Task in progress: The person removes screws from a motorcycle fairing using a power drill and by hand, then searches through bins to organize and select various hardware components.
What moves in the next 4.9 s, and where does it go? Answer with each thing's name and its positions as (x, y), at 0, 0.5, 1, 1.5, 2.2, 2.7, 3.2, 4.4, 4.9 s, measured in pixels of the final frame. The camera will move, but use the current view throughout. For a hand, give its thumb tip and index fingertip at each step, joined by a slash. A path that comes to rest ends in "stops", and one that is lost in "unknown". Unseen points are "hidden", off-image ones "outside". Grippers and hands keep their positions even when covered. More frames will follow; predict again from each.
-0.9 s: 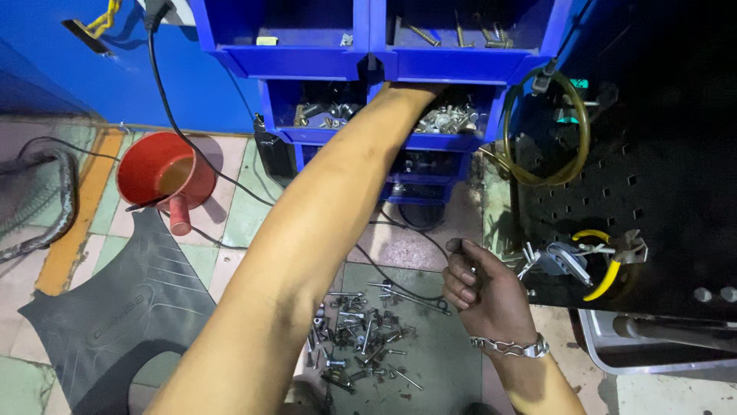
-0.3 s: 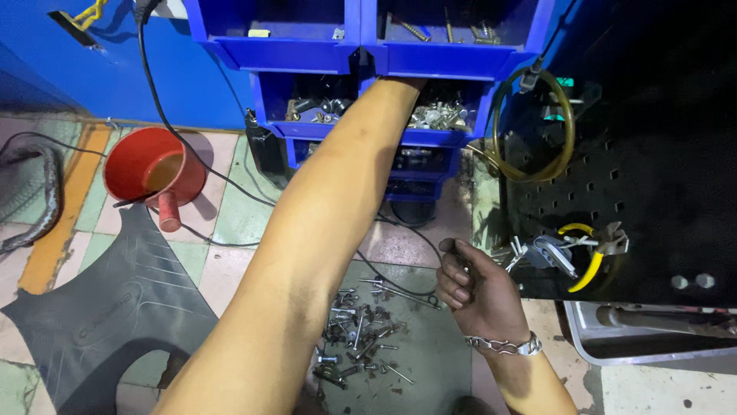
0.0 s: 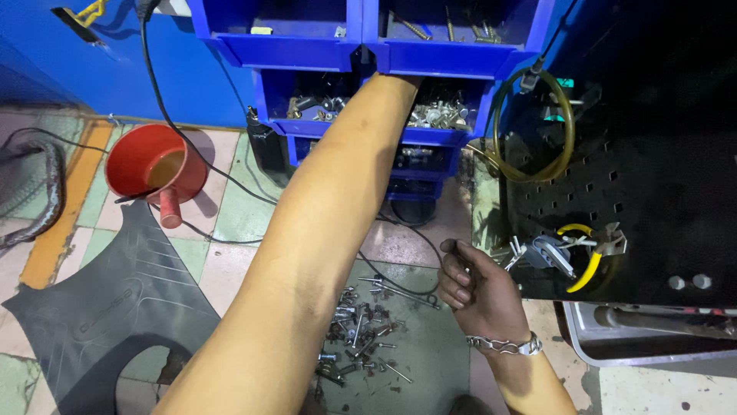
handful of silver bolts: (472, 272) (456, 270) (448, 266) (447, 268) (467, 269) (452, 208) (433, 230) (424, 230) (417, 242)
left hand: (455, 19)/(447, 4) (440, 84)/(442, 80) (416, 94)/(420, 95) (390, 116)/(399, 90) (431, 129)/(457, 124) (350, 185)/(361, 146) (370, 164)/(367, 122) (418, 174)/(407, 106) (398, 165)/(387, 111)
right hand: (466, 245)/(448, 252) (454, 245)/(439, 252) (448, 242)/(431, 249) (445, 246)/(427, 253) (461, 239)/(455, 253) (452, 175)/(439, 186) (435, 199)/(415, 206) (426, 197)/(410, 205) (417, 207)/(401, 217)

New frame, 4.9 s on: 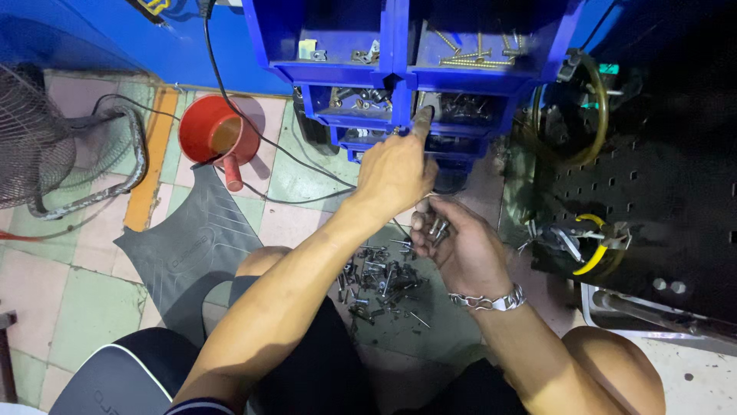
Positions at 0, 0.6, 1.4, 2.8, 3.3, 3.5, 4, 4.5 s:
handful of silver bolts: (438, 229) (439, 226) (441, 236) (457, 221) (444, 220) (433, 244) hidden hidden
left hand: (427, 159)/(421, 108) (427, 139)/(415, 101) (434, 151)/(421, 97) (456, 98)/(462, 90) (425, 177)/(423, 142) (373, 222)/(375, 190) unknown
right hand: (440, 200)/(425, 208) (441, 197)/(426, 204) (442, 206)/(427, 213) (460, 190)/(442, 196) (454, 185)/(431, 193) (459, 197)/(410, 204) unknown

